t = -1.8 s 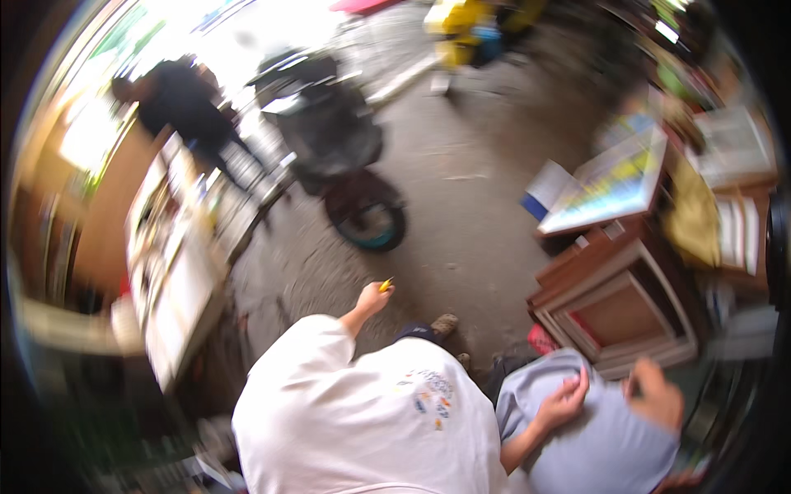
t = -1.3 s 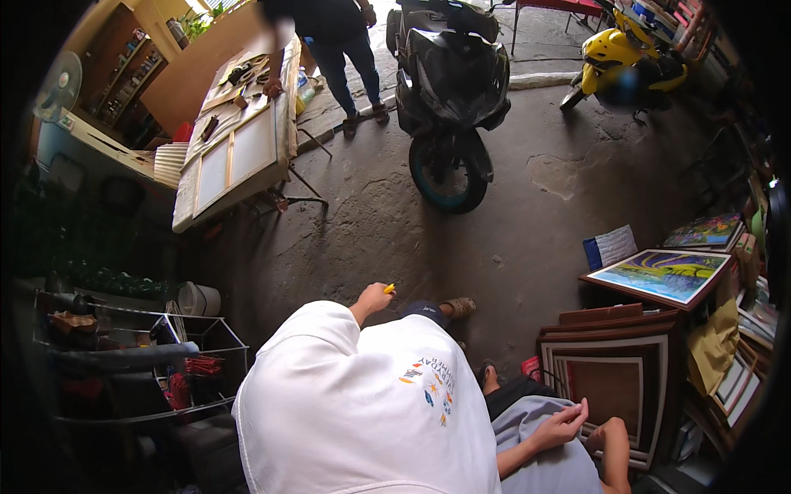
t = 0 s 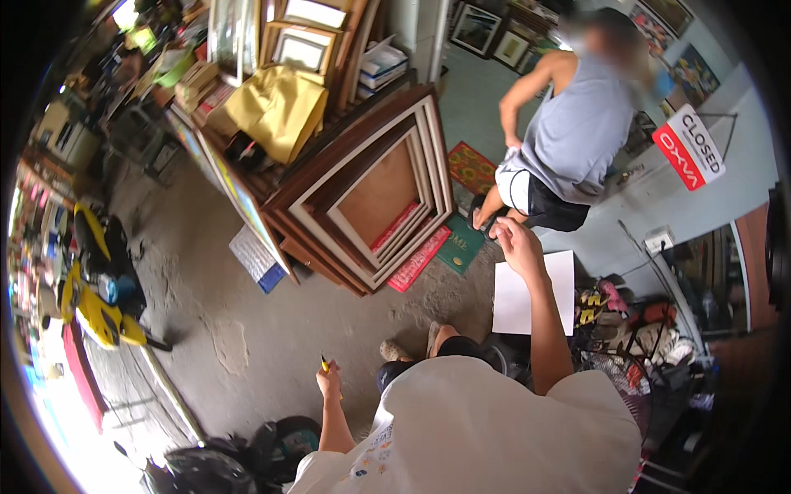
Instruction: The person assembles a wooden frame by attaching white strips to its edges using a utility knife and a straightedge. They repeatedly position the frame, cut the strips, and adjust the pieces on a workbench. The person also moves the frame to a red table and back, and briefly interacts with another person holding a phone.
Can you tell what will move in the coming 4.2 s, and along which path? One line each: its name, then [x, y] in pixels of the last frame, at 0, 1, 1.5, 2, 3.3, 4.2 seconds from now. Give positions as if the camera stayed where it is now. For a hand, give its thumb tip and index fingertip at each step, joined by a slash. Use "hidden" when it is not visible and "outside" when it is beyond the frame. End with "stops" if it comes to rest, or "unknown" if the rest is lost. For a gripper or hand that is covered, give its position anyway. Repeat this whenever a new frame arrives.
yellow utility knife: [325, 366] [370, 298] [377, 294] [416, 265] [409, 305] [429, 290]
left hand: [333, 365]/[338, 373] [379, 296]/[380, 307] [384, 291]/[389, 301] [422, 258]/[428, 268] [413, 298]/[417, 304] [436, 284]/[435, 293]
right hand: [498, 233]/[499, 226] [489, 74]/[489, 62] [544, 66]/[541, 76] [513, 56]/[511, 65] [494, 165]/[493, 181] [506, 251]/[513, 257]

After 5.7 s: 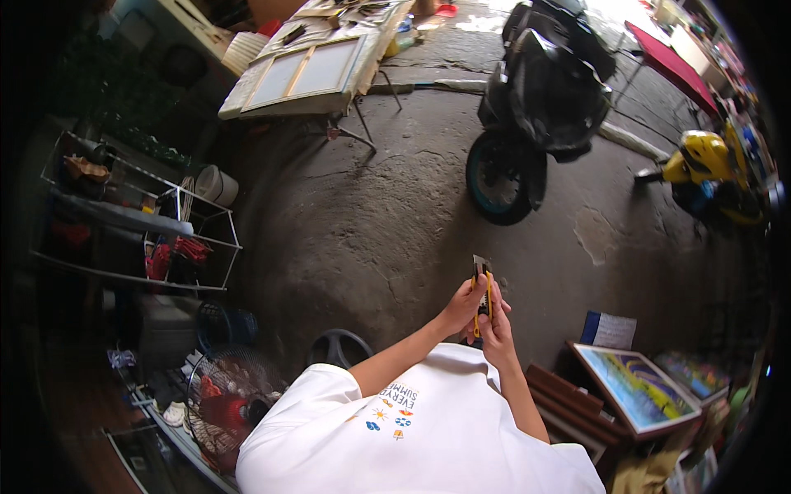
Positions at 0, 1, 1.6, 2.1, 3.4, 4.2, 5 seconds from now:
yellow utility knife: [484, 296] [398, 71] [364, 68] [348, 48] [400, 7] outside [402, 41]
long metal straightedge: hidden [398, 14] [398, 14] [398, 14] [360, 28] outside [326, 69]
left hand: [480, 275]/[492, 298] [288, 110]/[289, 115] [304, 96]/[296, 95] [301, 95]/[294, 97] [326, 25]/[328, 29] [353, 16]/[357, 17] [309, 49]/[305, 52]
right hand: [480, 312]/[488, 282] [388, 72]/[388, 78] [357, 72]/[368, 69] [346, 49]/[351, 46] [400, 9]/[401, 5] outside [400, 45]/[400, 40]

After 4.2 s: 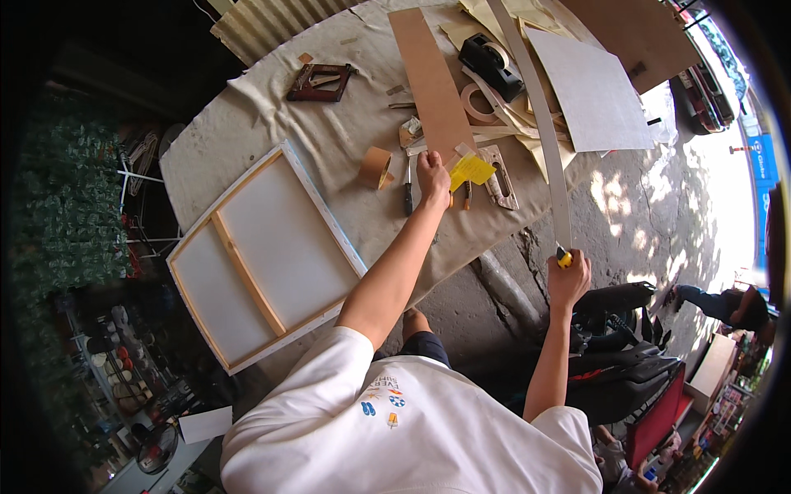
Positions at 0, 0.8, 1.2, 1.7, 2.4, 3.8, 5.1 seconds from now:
yellow utility knife: [564, 258] [411, 342] [408, 341] [402, 350] [389, 341] [387, 336] [392, 274]
long metal straightedge: [538, 99] [326, 181] [325, 197] [327, 215] [320, 215] [319, 214] [330, 231]
brown board strip with yellow tape: [431, 84] [397, 107] stops
left hand: [435, 149]/[442, 156] [276, 214]/[269, 209] [261, 175]/[258, 161] [311, 205]/[287, 159] [313, 213]/[291, 161] [314, 210]/[288, 160] [344, 254]/[311, 202]
right hand: [557, 260]/[569, 257] [404, 340]/[413, 334] [403, 341]/[409, 331] [387, 342]/[404, 331] [382, 333]/[392, 321] [381, 332]/[384, 304] [384, 280]/[388, 264]

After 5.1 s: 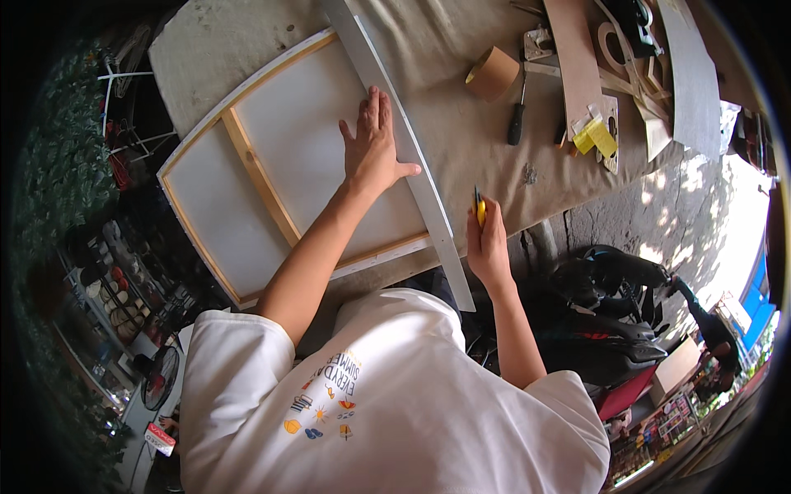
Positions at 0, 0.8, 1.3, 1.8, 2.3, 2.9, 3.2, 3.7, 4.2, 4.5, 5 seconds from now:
yellow utility knife: [481, 211] [421, 67] [377, 25] [374, 27] [386, 40] [414, 101] [427, 129] [453, 209] [465, 242] [483, 223] [377, 23]
right hand: [469, 216]/[477, 197] [416, 84]/[419, 58] [378, 30]/[377, 21] [377, 35]/[369, 26] [381, 45]/[380, 34] [411, 102]/[409, 88] [424, 134]/[422, 118] [450, 212]/[452, 193] [462, 250]/[464, 232] [473, 222]/[476, 195] [378, 33]/[371, 24]

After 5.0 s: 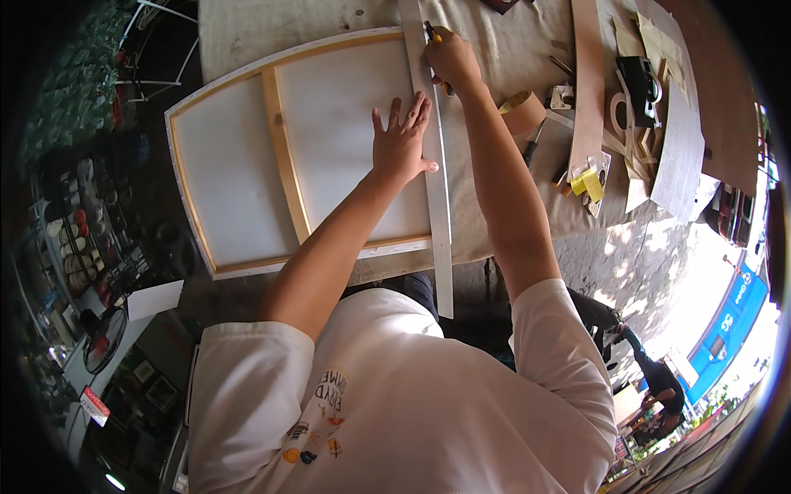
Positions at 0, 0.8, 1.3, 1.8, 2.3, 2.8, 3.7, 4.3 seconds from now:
yellow utility knife: [435, 37] [437, 73] [451, 177] [454, 246] [481, 275] [453, 273] [461, 287] [309, 311]
white canvas on wooden frame: [289, 158] [289, 158] [289, 158] [289, 158] [289, 158] [290, 160] [230, 118] [232, 84]
long metal straightedge: [431, 136] [431, 136] [431, 136] [431, 136] [431, 136] [427, 101] [527, 70] [376, 84]
left hand: [431, 168]/[426, 100] [430, 167]/[426, 100] [431, 165]/[427, 99] [430, 162]/[425, 97] [415, 155]/[415, 103] [279, 183]/[297, 174] [243, 125]/[243, 108] [242, 89]/[245, 78]
right hand: [434, 46]/[427, 36] [435, 81]/[434, 69] [447, 183]/[450, 167] [451, 250]/[455, 233] [473, 277]/[482, 264] [443, 277]/[458, 275] [443, 274]/[460, 278] [297, 303]/[310, 305]

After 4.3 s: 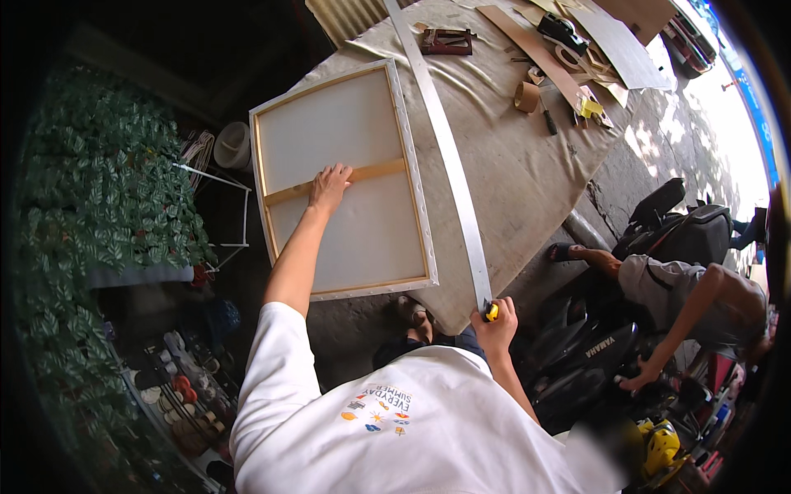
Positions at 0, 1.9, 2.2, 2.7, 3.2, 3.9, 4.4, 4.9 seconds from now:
yellow utility knife: [492, 311] [400, 292] [401, 290] [400, 288] stops
white canvas on wooden frame: [336, 182] [336, 152] stops
long metal straightedge: [442, 133] [394, 160] [397, 150] [395, 150] [388, 144] [398, 139] [395, 155] [395, 160]
left hand: [348, 181]/[346, 172] [388, 104]/[383, 104] [391, 101]/[386, 102] [390, 102]/[384, 102] [388, 102]/[383, 103] [393, 102]/[388, 103] [390, 99]/[384, 98] [394, 109]/[378, 93]
right hand: [478, 311]/[490, 307] [395, 296]/[414, 274] [397, 294]/[416, 271] [396, 293]/[414, 272] [394, 288]/[413, 270] stops

